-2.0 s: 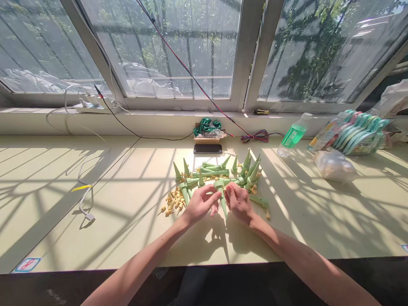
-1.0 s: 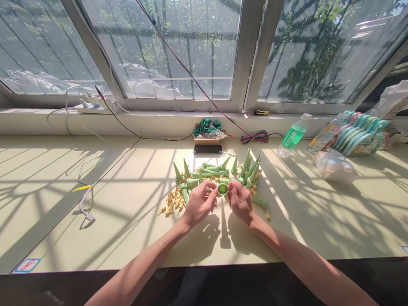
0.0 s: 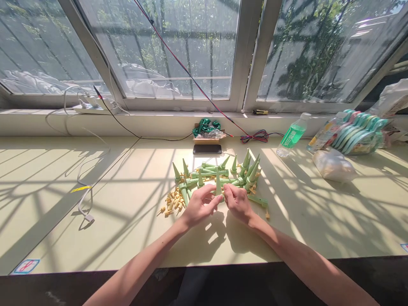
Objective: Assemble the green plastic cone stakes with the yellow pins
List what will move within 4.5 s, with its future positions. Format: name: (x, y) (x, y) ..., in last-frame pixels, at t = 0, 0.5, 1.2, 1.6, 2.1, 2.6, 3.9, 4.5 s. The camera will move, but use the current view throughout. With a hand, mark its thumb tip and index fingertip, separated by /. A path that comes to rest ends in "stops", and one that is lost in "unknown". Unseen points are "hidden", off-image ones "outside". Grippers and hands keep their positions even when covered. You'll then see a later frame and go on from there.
green plastic cone stake: (219, 187) (218, 188) (219, 197) (220, 199) (220, 201) (220, 189) stops
left hand: (223, 197)/(221, 196) (221, 194)/(222, 188) (219, 189)/(218, 199) (220, 190)/(215, 197) (222, 194)/(216, 194) (220, 197)/(224, 190) (222, 196)/(220, 198) (220, 192)/(219, 186)

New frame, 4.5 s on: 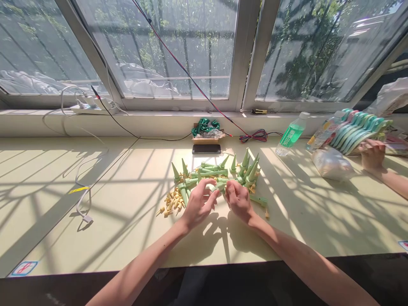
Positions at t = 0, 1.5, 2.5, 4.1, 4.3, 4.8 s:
left hand: (219, 192)/(218, 186) (220, 193)/(218, 186) (222, 198)/(218, 195) (221, 196)/(222, 188) (217, 187)/(215, 188) (218, 190)/(220, 190)
right hand: (228, 183)/(230, 196) (227, 182)/(229, 197) (222, 187)/(230, 200) (225, 185)/(228, 200) (229, 182)/(231, 196) (222, 189)/(227, 200)

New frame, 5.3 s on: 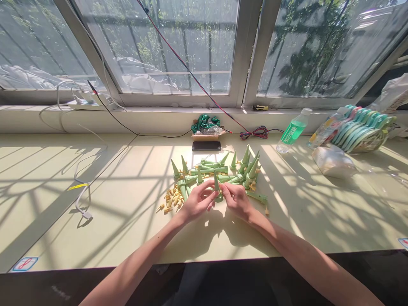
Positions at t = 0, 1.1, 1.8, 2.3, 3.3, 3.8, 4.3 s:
left hand: (220, 193)/(221, 189) (221, 190)/(228, 185) (220, 189)/(228, 185) (220, 191)/(221, 185) (219, 195)/(221, 184) (176, 178)/(176, 180) (178, 189)/(178, 191)
right hand: (221, 186)/(229, 199) (216, 194)/(225, 201) (215, 194)/(223, 202) (219, 188)/(225, 196) (227, 178)/(232, 192) (229, 178)/(227, 190) (227, 179)/(227, 192)

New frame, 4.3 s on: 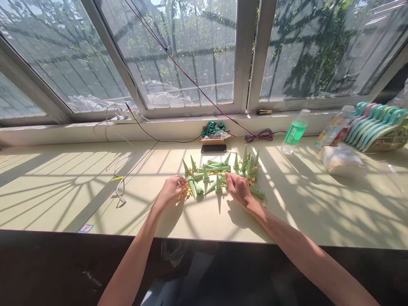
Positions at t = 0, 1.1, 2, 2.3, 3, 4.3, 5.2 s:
small yellow pin: hidden hidden (189, 174) (214, 163) (219, 173) (222, 174) (227, 171)
left hand: (188, 184)/(188, 186) (192, 189)/(195, 191) (191, 175)/(190, 177) (211, 165)/(215, 163) (217, 174)/(218, 173) (219, 177)/(220, 177) (219, 184)/(217, 186)
right hand: (228, 175)/(228, 187) (225, 176)/(232, 188) (223, 177)/(227, 189) (226, 175)/(229, 187) (223, 179)/(220, 174) (225, 177)/(222, 177) (228, 174)/(227, 173)

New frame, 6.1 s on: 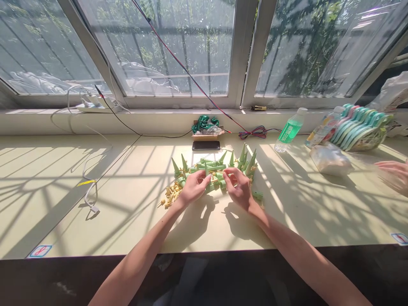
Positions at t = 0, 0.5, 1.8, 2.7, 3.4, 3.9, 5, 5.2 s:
small yellow pin: (223, 172) (223, 172) (219, 176) (215, 177) stops
right hand: (225, 175)/(224, 174) (224, 175)/(223, 174) (221, 178)/(219, 178) (218, 182)/(216, 181) stops

